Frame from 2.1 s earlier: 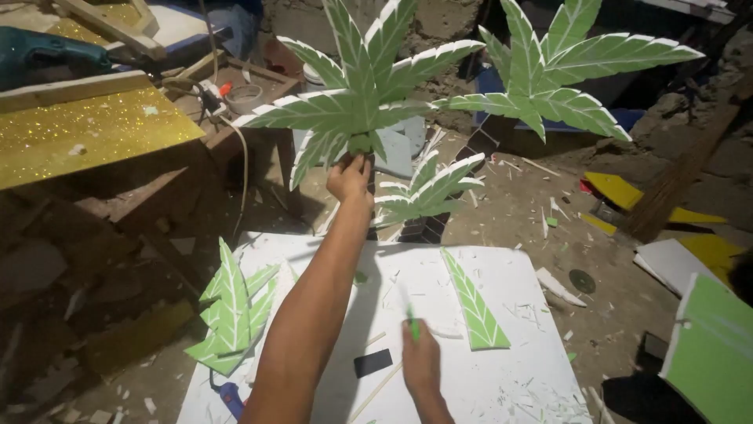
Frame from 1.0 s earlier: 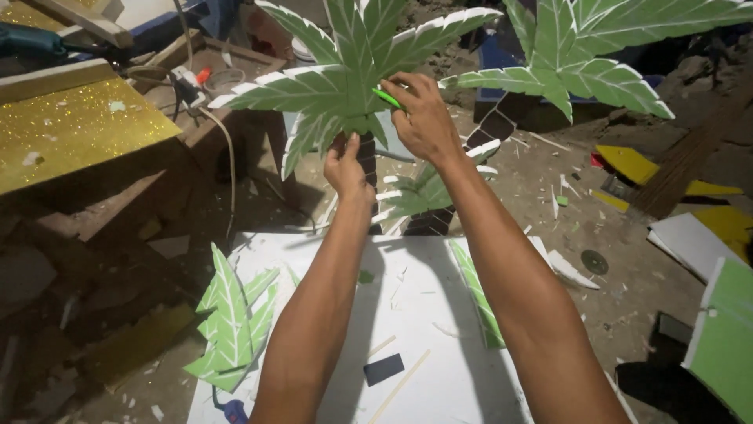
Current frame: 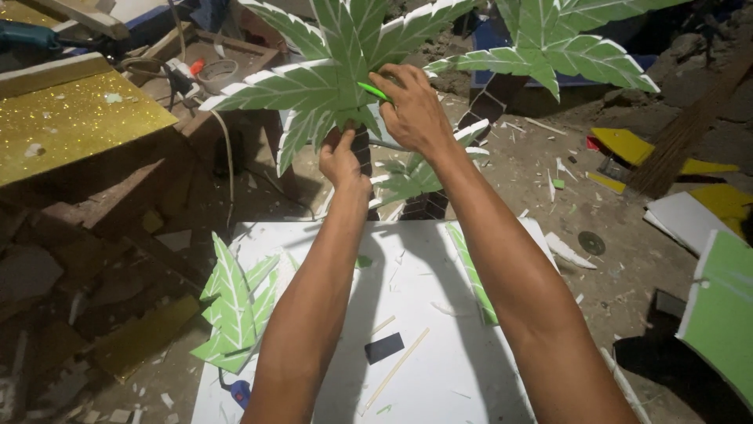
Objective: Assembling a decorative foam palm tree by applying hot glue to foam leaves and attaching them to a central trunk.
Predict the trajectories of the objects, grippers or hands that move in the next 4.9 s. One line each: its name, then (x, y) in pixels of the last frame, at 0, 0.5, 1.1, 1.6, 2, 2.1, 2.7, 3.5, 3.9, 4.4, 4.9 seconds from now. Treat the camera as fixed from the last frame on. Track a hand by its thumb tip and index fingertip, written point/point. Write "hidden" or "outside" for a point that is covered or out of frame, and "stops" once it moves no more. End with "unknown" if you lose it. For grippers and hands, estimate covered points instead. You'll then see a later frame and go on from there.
green utility knife: (374, 92) (374, 93) (373, 94) (373, 95) (443, 148) (435, 186) (364, 283) (364, 283) (357, 287) (352, 289) (348, 290)
small scalloped green foam piece: (347, 118) (348, 119) (347, 120) (348, 121) (358, 156) (358, 169) (331, 260) (328, 264) (322, 260) stops
left hand: (348, 133)/(342, 135) (348, 131)/(339, 129) (348, 134)/(339, 128) (347, 141)/(338, 134) (357, 165)/(350, 169) (357, 177)/(345, 175) (328, 274)/(319, 257) (322, 277)/(314, 258) (315, 275)/(308, 254) stops
right hand: (391, 105)/(372, 75) (390, 106)/(373, 78) (390, 106)/(373, 81) (392, 107)/(372, 78) (436, 158)/(435, 138) (426, 198)/(429, 181) (380, 306)/(372, 293) (387, 303)/(370, 289) (377, 308)/(367, 295) (374, 306)/(363, 292) (369, 306)/(358, 292)

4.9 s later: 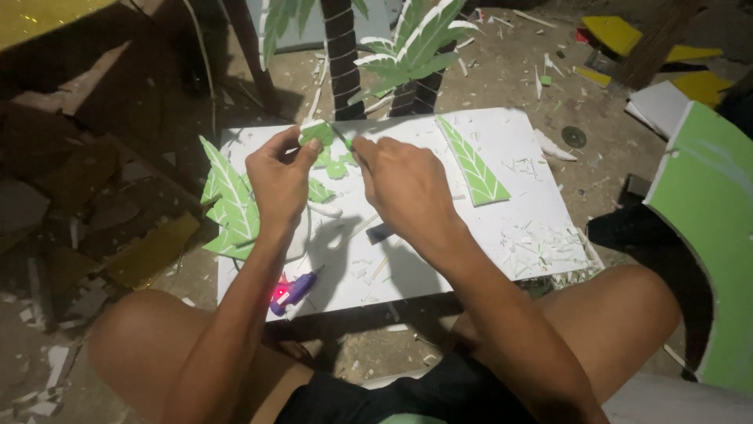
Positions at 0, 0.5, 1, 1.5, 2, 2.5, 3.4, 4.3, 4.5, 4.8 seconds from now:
green utility knife: (349, 145) (344, 144) (348, 150) (366, 151) (350, 156) (347, 154) (385, 152) hidden hidden hidden
small scalloped green foam piece: (316, 134) (316, 134) (317, 134) (311, 132) (310, 132) (313, 133) (317, 134) (341, 26) (339, 21) (341, 18)
left hand: (315, 147)/(305, 128) (315, 148)/(304, 130) (314, 147)/(303, 130) (310, 143)/(298, 131) (309, 142)/(297, 130) (312, 144)/(301, 130) (316, 144)/(305, 130) outside outside outside
right hand: (371, 157)/(358, 148) (360, 154)/(354, 146) (371, 157)/(361, 152) (376, 168)/(370, 160) (370, 166)/(360, 165) (365, 162)/(355, 162) (390, 166)/(392, 156) (347, 34)/(353, 34) (345, 37)/(346, 29) (347, 30)/(345, 26)

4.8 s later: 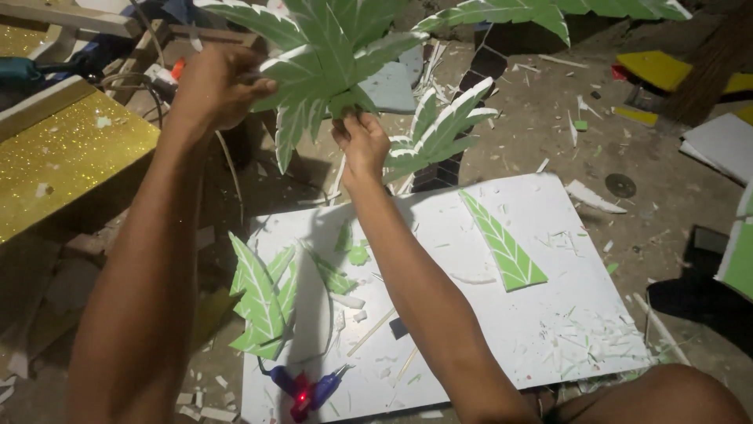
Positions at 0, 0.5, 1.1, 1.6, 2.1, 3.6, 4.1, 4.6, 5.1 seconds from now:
small scalloped green foam piece: (342, 105) (340, 104) (343, 102) (340, 100) (337, 99) (320, 263) (319, 265) (314, 265) (310, 269)
left hand: (273, 88)/(261, 66) (267, 92)/(261, 83) (267, 92)/(260, 83) (261, 89)/(258, 72) (261, 88)/(256, 64) (311, 268)/(310, 249) (316, 274)/(317, 260) (311, 270)/(307, 251) (309, 278)/(302, 262)
right hand: (350, 116)/(348, 110) (348, 118)/(349, 111) (349, 117)/(350, 107) (350, 113)/(351, 106) (346, 111)/(348, 104) (337, 272)/(343, 247) (319, 280)/(328, 250) (398, 296)/(412, 287) (380, 307)/(386, 288)

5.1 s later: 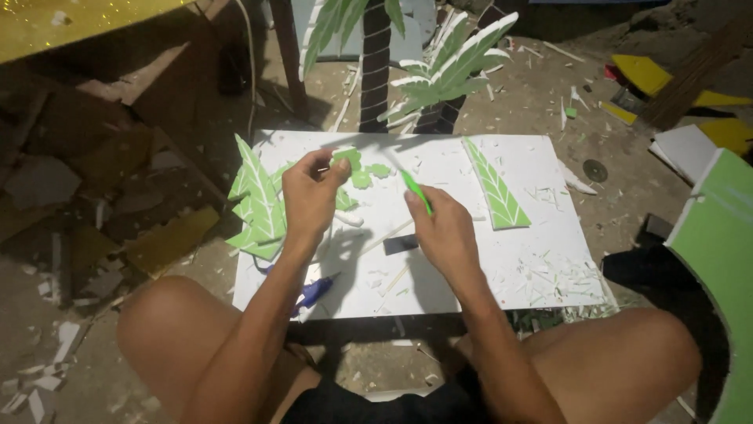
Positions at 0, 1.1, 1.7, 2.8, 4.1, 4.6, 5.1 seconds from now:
green utility knife: (412, 185) (379, 176) (385, 169) (381, 189) (379, 184) (376, 173) (378, 177)
right hand: (412, 195)/(411, 191) (394, 192)/(393, 190) (396, 182)/(396, 176) (396, 190)/(381, 184) (393, 183)/(378, 180) (390, 172)/(378, 170) (390, 176)/(380, 173)

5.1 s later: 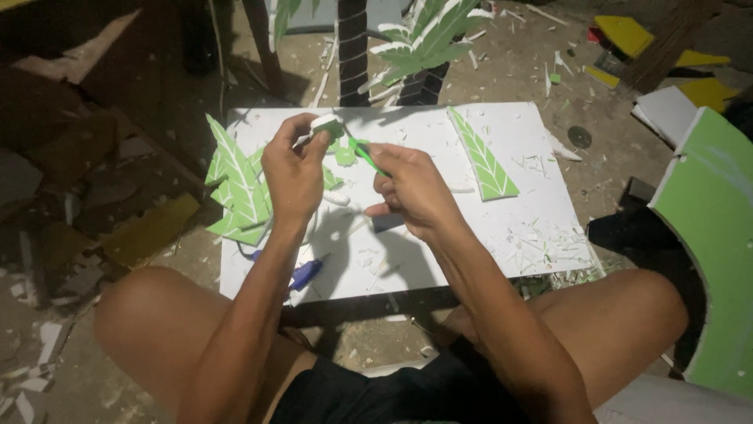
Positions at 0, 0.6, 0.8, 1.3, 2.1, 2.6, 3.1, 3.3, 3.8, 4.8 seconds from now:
green utility knife: (361, 153) (378, 148) (372, 140) (357, 141) (360, 140) (357, 143) stops
right hand: (374, 150)/(364, 149) (395, 153)/(387, 149) (384, 153)/(379, 137) (372, 155)/(366, 144) (375, 156)/(371, 141) (381, 161)/(370, 148) (374, 159)/(365, 149) (371, 158)/(362, 146) (375, 160)/(366, 151) (374, 159)/(367, 153)

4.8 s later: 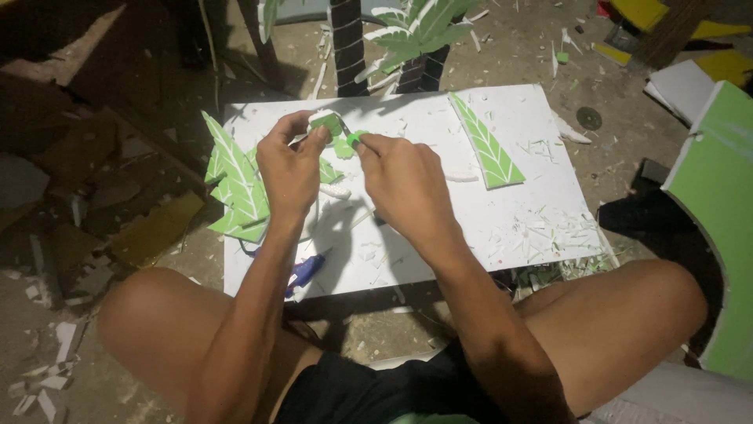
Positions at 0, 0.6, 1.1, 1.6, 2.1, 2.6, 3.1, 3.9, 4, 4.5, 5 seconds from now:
green utility knife: (353, 138) (377, 136) (363, 145) (362, 149) (360, 137) (357, 134) (355, 135) (351, 143) stops
left hand: (320, 132)/(316, 115) (322, 130)/(313, 114) (314, 128)/(305, 113) (315, 129)/(309, 112) (319, 127)/(310, 112) (310, 126)/(301, 115) stops
right hand: (371, 149)/(364, 144) (396, 144)/(390, 137) (379, 151)/(370, 148) (380, 153)/(373, 149) (378, 139)/(367, 136) (371, 145)/(372, 135) (368, 145)/(369, 138) (362, 156)/(364, 148) (364, 158)/(366, 153) (366, 153)/(368, 149) (363, 154)/(366, 155)

